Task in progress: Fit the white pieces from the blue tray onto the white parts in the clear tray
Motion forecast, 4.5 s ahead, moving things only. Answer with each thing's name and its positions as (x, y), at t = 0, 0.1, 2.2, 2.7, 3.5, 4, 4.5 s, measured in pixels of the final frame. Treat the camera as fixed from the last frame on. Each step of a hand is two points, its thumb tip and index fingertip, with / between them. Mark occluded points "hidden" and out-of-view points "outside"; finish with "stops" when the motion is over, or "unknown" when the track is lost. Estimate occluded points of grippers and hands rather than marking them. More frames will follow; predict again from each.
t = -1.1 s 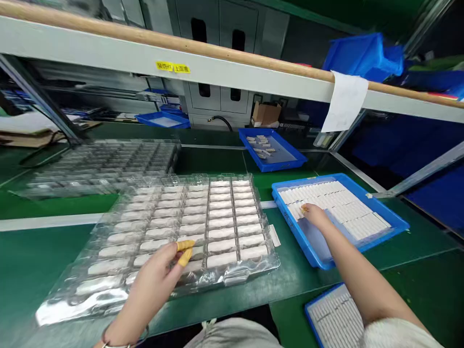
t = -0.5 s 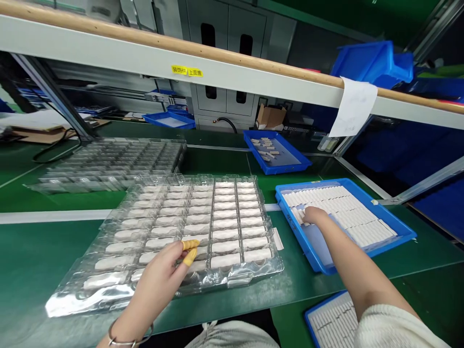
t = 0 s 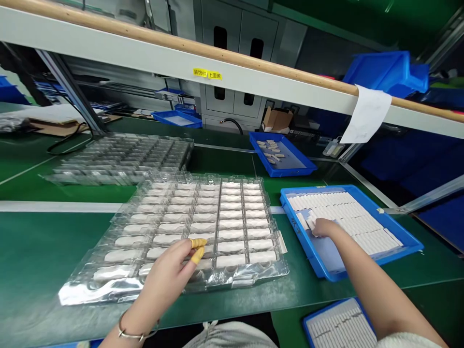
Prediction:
first bunch of white curved pieces: (312, 225) (312, 223) hidden hidden (190, 329) (186, 322) (191, 316)
left hand: (201, 250)/(200, 252) (201, 250)/(200, 253) (197, 267)/(202, 256) (187, 271)/(195, 256) outside/(213, 285) (202, 334)/(214, 292) (202, 327)/(213, 288)

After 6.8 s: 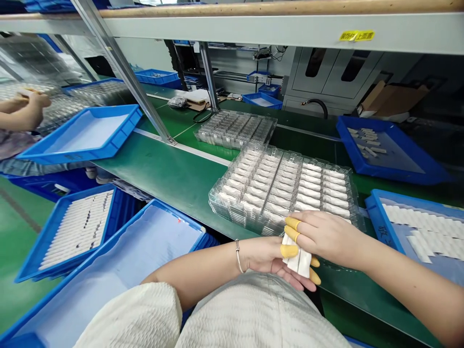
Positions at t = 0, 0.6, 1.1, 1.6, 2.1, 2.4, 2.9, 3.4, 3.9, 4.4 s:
first bunch of white curved pieces: (297, 255) (289, 235) (289, 244) (290, 243) (270, 221) (270, 222) (264, 228) (246, 214) (247, 210) (246, 202)
white curved piece: hidden hidden hidden hidden (308, 227) (305, 230) (290, 236) (283, 215) (269, 210) (272, 207)
left hand: (303, 252)/(317, 269) (307, 257)/(308, 250) (294, 248)/(294, 246) (292, 247)/(290, 247) (288, 233)/(289, 217) (293, 237)/(290, 226) (276, 233)/(276, 226) (257, 215)/(256, 207) (259, 214)/(257, 209) (265, 208)/(265, 203)
right hand: (299, 237)/(292, 238) (312, 215)/(301, 207) (296, 248)/(289, 230) (297, 249)/(292, 232) (315, 233)/(315, 221) (314, 236)/(313, 225) (293, 242)/(287, 233) (285, 213)/(285, 217) (279, 211)/(273, 209) (277, 207)/(277, 205)

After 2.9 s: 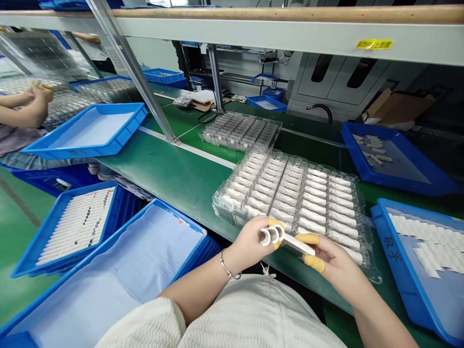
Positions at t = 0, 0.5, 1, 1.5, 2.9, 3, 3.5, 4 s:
first bunch of white curved pieces: (271, 235) (252, 219) (253, 215) (253, 207) (263, 213) (272, 222) (258, 219) (261, 227)
white curved piece: (298, 245) (289, 221) (275, 216) (279, 213) hidden hidden hidden hidden
white curved piece: hidden hidden hidden hidden hidden hidden (291, 221) (293, 232)
left hand: (283, 241)/(283, 234) (263, 222)/(262, 213) (265, 220)/(263, 214) (273, 215)/(272, 209) (269, 225)/(268, 221) (271, 234)/(271, 231) (281, 233)/(278, 214) (274, 230)/(276, 223)
right hand: (302, 252)/(295, 241) (292, 219)/(291, 224) (284, 218)/(279, 215) (284, 214)/(284, 211) (281, 221)/(278, 208) (281, 230)/(277, 208) (301, 226)/(301, 215) (303, 235)/(299, 233)

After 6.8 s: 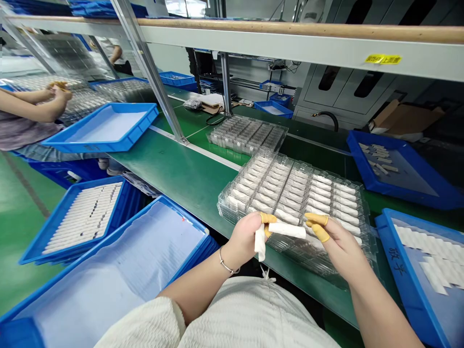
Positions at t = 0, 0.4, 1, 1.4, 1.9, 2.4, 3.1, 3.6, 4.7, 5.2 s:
first bunch of white curved pieces: (260, 242) (263, 237) (267, 232) hidden hidden hidden hidden hidden hidden hidden
white curved piece: (287, 230) (297, 212) (290, 209) (289, 208) (289, 208) (289, 208) (289, 208) (289, 208) hidden hidden
white curved piece: hidden hidden hidden (281, 234) (286, 231) (291, 231) (290, 231) (294, 197) (289, 202) (289, 202)
right hand: (311, 227)/(303, 218) (299, 220)/(300, 216) (294, 209)/(294, 203) (290, 242)/(286, 238) (295, 236)/(292, 225) (303, 238)/(295, 231) (295, 239)/(294, 227) (298, 200)/(299, 198) (425, 272)/(436, 279) (431, 270)/(442, 275)

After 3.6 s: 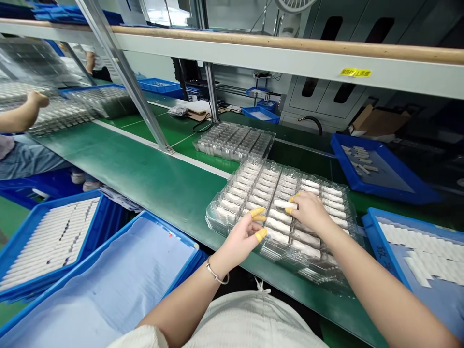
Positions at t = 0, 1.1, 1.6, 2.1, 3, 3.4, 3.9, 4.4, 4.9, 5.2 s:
second bunch of white curved pieces: hidden (416, 260) (416, 259) (424, 254) (434, 258) (447, 249) (302, 261) (292, 256) (296, 264) (300, 268)
left hand: (266, 230)/(264, 210) (274, 219)/(271, 216) (279, 218)/(276, 218) (280, 217)/(277, 217) (279, 217)/(275, 215) (282, 221)/(281, 218) (324, 288)/(321, 246) (313, 277)/(311, 257) (311, 288)/(314, 257) (314, 295)/(318, 263)
right hand: (289, 207)/(291, 205) (412, 269)/(422, 274) (417, 265)/(427, 270) (423, 263)/(433, 266) (429, 267)/(438, 271) (431, 249)/(435, 256) (298, 278)/(295, 274) (300, 270)/(295, 268) (298, 270)/(288, 254) (296, 271)/(288, 258)

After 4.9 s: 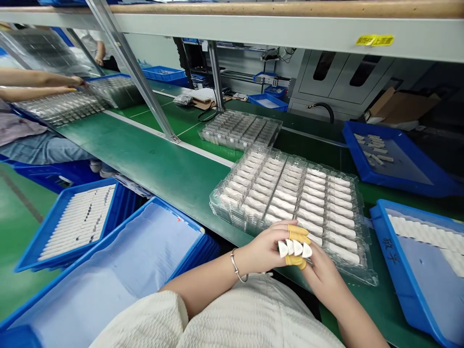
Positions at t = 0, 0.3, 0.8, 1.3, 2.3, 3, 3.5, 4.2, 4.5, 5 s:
second bunch of white curved pieces: (294, 248) (298, 253) (297, 252) (298, 262) (296, 247) (293, 247) (281, 231) (269, 223) (271, 218) (260, 202)
white curved piece: hidden hidden hidden hidden hidden hidden (310, 238) (296, 240) (291, 220) (286, 184)
left hand: (307, 270)/(312, 243) (310, 277)/(316, 248) (310, 275)/(316, 245) (310, 286)/(317, 262) (309, 258)/(311, 258) (287, 252)/(292, 251) (292, 244)/(291, 232) (281, 233)/(279, 227) (271, 219)/(277, 210) (267, 208)/(264, 206)
right hand: (296, 255)/(287, 240) (294, 255)/(286, 243) (294, 255)/(287, 245) (288, 256)/(282, 250) (299, 234)/(288, 223) (299, 250)/(289, 240) (308, 245)/(307, 232) (301, 250)/(295, 235) (289, 224)/(285, 220) (290, 188)/(291, 186)

